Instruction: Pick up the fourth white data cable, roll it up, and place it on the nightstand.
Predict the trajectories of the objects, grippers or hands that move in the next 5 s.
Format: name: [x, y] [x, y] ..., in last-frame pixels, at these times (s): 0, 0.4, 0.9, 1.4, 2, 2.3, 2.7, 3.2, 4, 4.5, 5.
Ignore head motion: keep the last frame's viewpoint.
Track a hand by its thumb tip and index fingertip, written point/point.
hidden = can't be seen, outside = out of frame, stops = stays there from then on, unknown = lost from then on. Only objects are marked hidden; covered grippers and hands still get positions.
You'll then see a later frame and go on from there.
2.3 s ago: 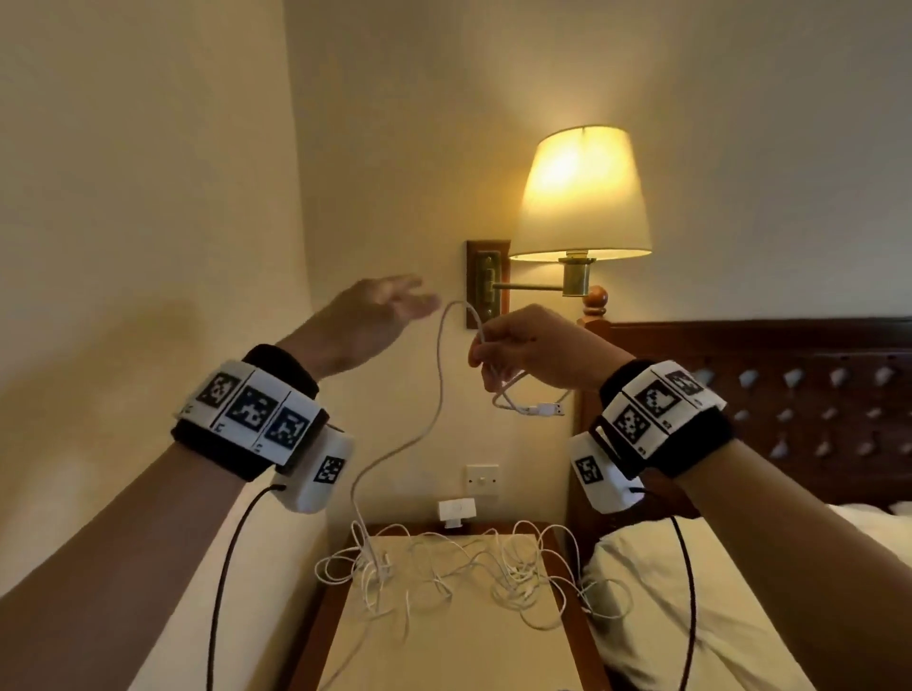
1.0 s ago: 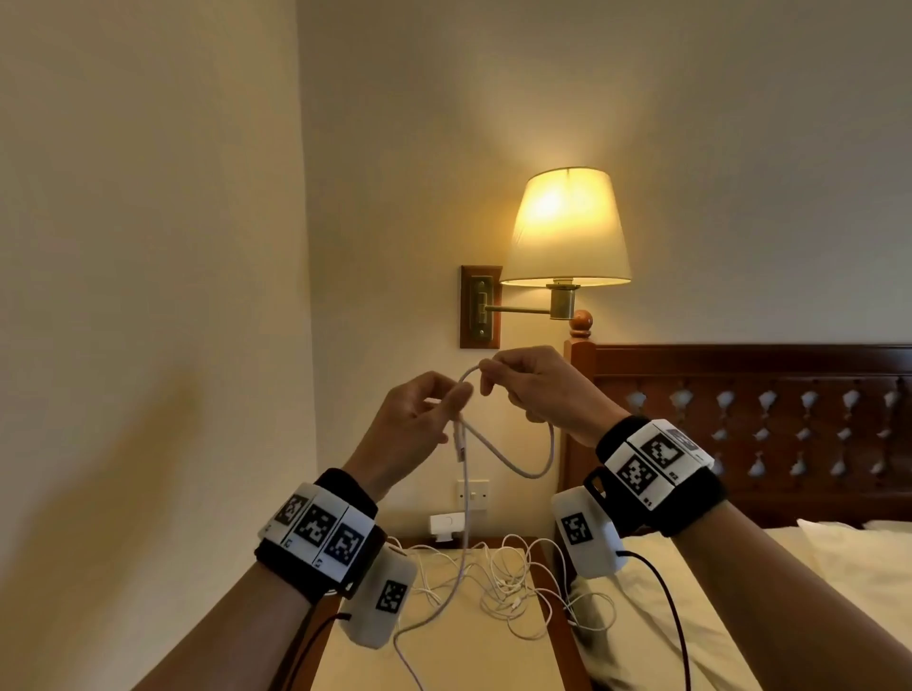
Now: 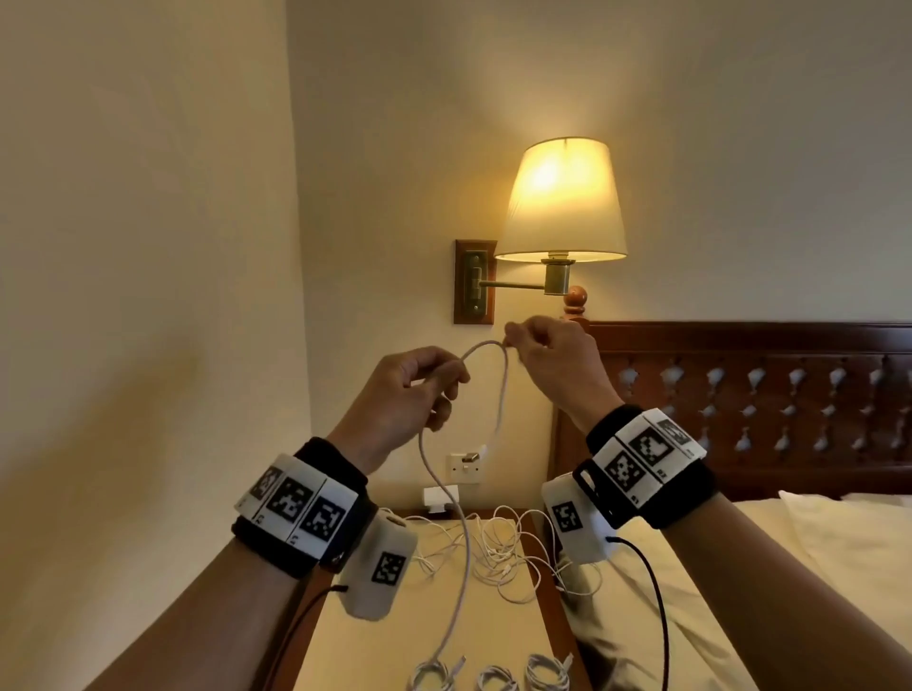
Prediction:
white data cable: [453, 385] [425, 366] [422, 391] [450, 417] [445, 418] [410, 408] [437, 374] [440, 414] [421, 380] [468, 386] [459, 399]
left hand: [456, 366]/[469, 380] [414, 364]/[419, 358] [395, 395]/[388, 424] [463, 406]/[439, 441] [426, 347]/[434, 349] [308, 361]/[327, 365] [423, 370]/[428, 399] [456, 385]/[467, 404] [383, 374]/[387, 406] [461, 386]/[465, 418] [423, 458]/[432, 480]
right hand: [509, 323]/[501, 339] [498, 365]/[493, 396] [564, 358]/[558, 382] [496, 386]/[512, 420] [459, 413]/[441, 444] [484, 390]/[484, 427] [449, 350]/[456, 384] [438, 356]/[453, 398] [504, 366]/[525, 405] [493, 362]/[502, 396] [553, 341]/[550, 355]

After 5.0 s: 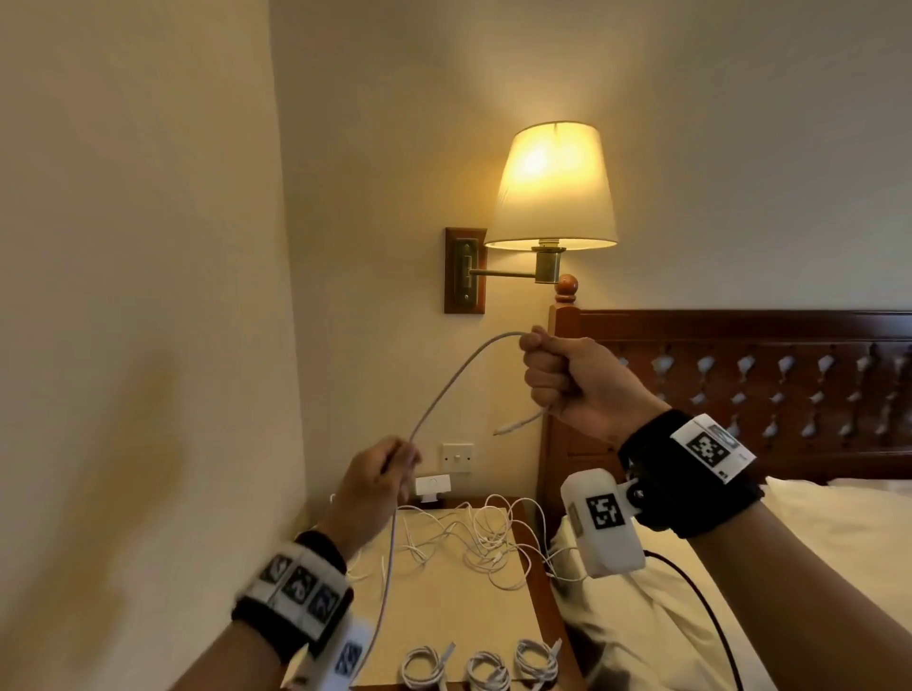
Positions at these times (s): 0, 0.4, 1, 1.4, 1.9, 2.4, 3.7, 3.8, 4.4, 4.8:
white data cable: [445, 388] [500, 414] [483, 418] [479, 408] [515, 413] [498, 424] [516, 420] [511, 417] [513, 405] [506, 411]
left hand: [409, 447]/[419, 469] [504, 436]/[488, 474] [468, 364]/[468, 392] [441, 404]/[440, 438] [522, 486]/[483, 520] [495, 377]/[491, 395] [509, 378]/[504, 389] [500, 372]/[496, 386] [423, 430]/[417, 463] [516, 494]/[487, 512]
right hand: [539, 328]/[535, 342] [509, 365]/[490, 391] [501, 384]/[481, 409] [515, 371]/[504, 385] [516, 365]/[498, 388] [509, 383]/[489, 409] [515, 369]/[496, 397] [515, 369]/[499, 397] [538, 371]/[544, 381] [524, 362]/[512, 384]

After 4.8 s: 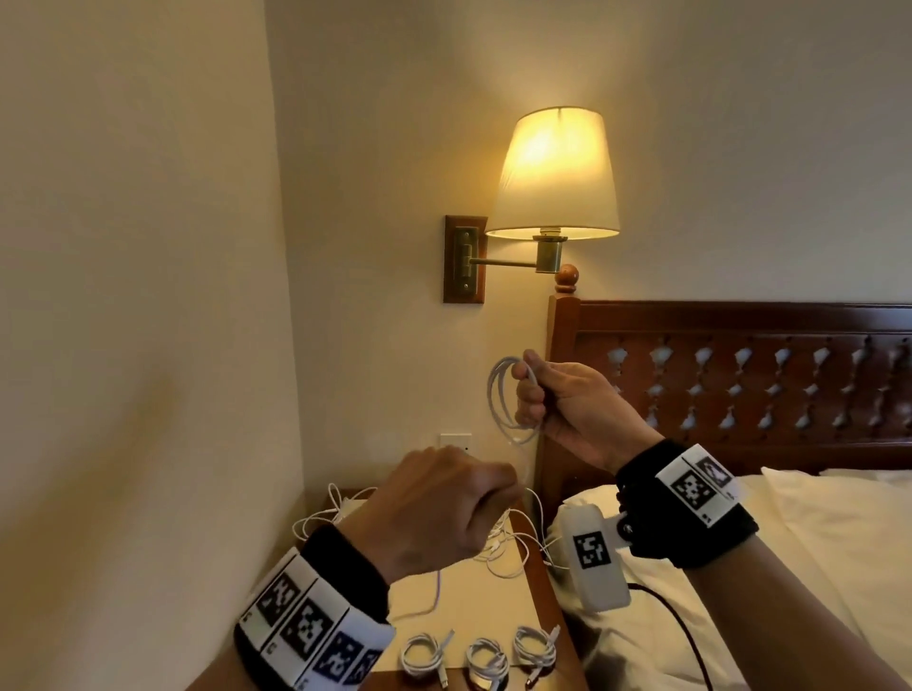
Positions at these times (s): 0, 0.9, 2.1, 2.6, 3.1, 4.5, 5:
white data cable: [513, 400] [495, 431] [500, 427] [494, 416] [486, 405] [456, 409] [467, 421]
left hand: [524, 484]/[494, 502] [495, 385]/[455, 395] [514, 389]/[499, 386] [477, 375]/[487, 396] [459, 348]/[479, 375] [429, 361]/[446, 387] [447, 367]/[453, 402]
right hand: [530, 351]/[518, 373] [508, 370]/[500, 402] [499, 365]/[472, 386] [493, 359]/[490, 389] [485, 344]/[475, 374] [468, 428]/[470, 378] [488, 443]/[469, 428]

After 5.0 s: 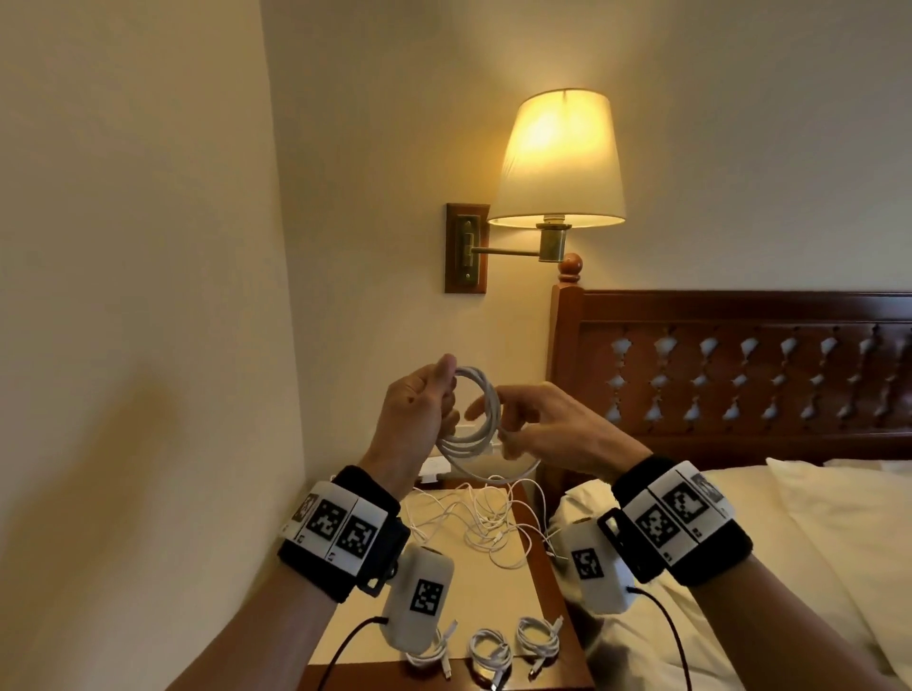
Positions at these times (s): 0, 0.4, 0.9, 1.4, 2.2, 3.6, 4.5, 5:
white data cable: [470, 413] [467, 415] [506, 369] [501, 368] [484, 383] [494, 370] [487, 379] [484, 380]
left hand: [449, 358]/[456, 394] [448, 367]/[466, 392] [429, 474]/[436, 487] [405, 394]/[421, 394] [486, 385]/[493, 389] [546, 489]/[575, 524] [434, 349]/[438, 372] [447, 345]/[479, 378]
right hand: [491, 436]/[473, 421] [491, 375]/[475, 402] [545, 338]/[526, 359] [543, 344]/[525, 358] [514, 351]/[497, 374] [512, 336]/[496, 357] [517, 345]/[496, 355] [512, 344]/[487, 366]

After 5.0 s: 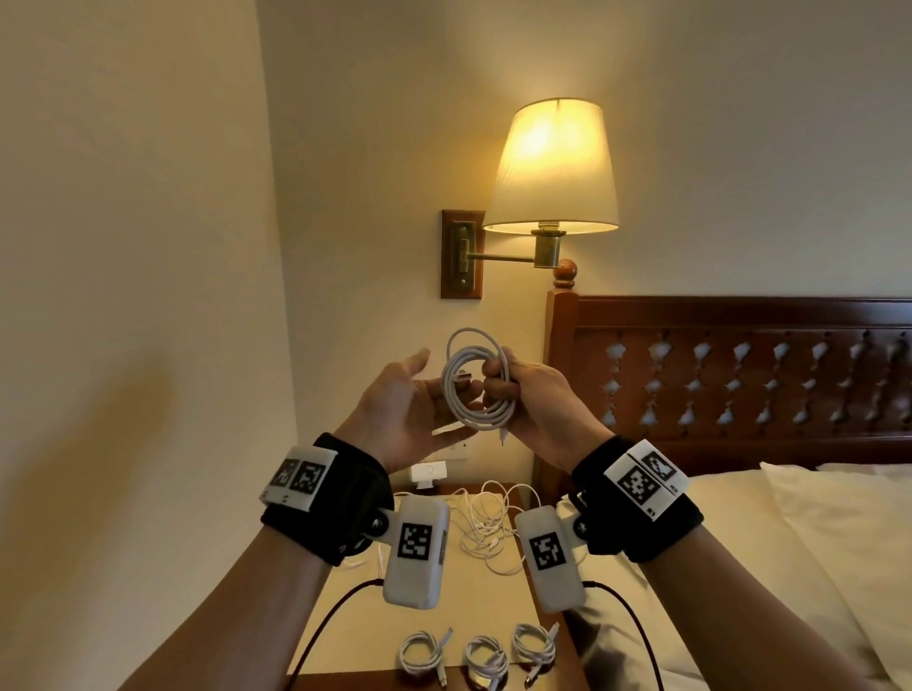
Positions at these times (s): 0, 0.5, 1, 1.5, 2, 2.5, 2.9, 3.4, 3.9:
white data cable: [479, 386] [504, 393] [486, 384] [465, 372] [471, 390] [486, 378] [490, 384] [464, 401] [456, 431]
left hand: [442, 351]/[474, 384] [437, 377]/[448, 394] [433, 411]/[433, 412] [444, 384]/[452, 377] [467, 411]/[473, 407] [474, 379]/[468, 405] [474, 394]/[471, 440] [446, 388]/[449, 397] [440, 430]/[444, 440]
right hand: [506, 350]/[481, 372] [540, 339]/[510, 380] [510, 341]/[491, 369] [499, 343]/[481, 369] [482, 351]/[473, 377] [497, 336]/[483, 354] [500, 340]/[484, 359] [485, 362]/[474, 393] [485, 424]/[467, 420]

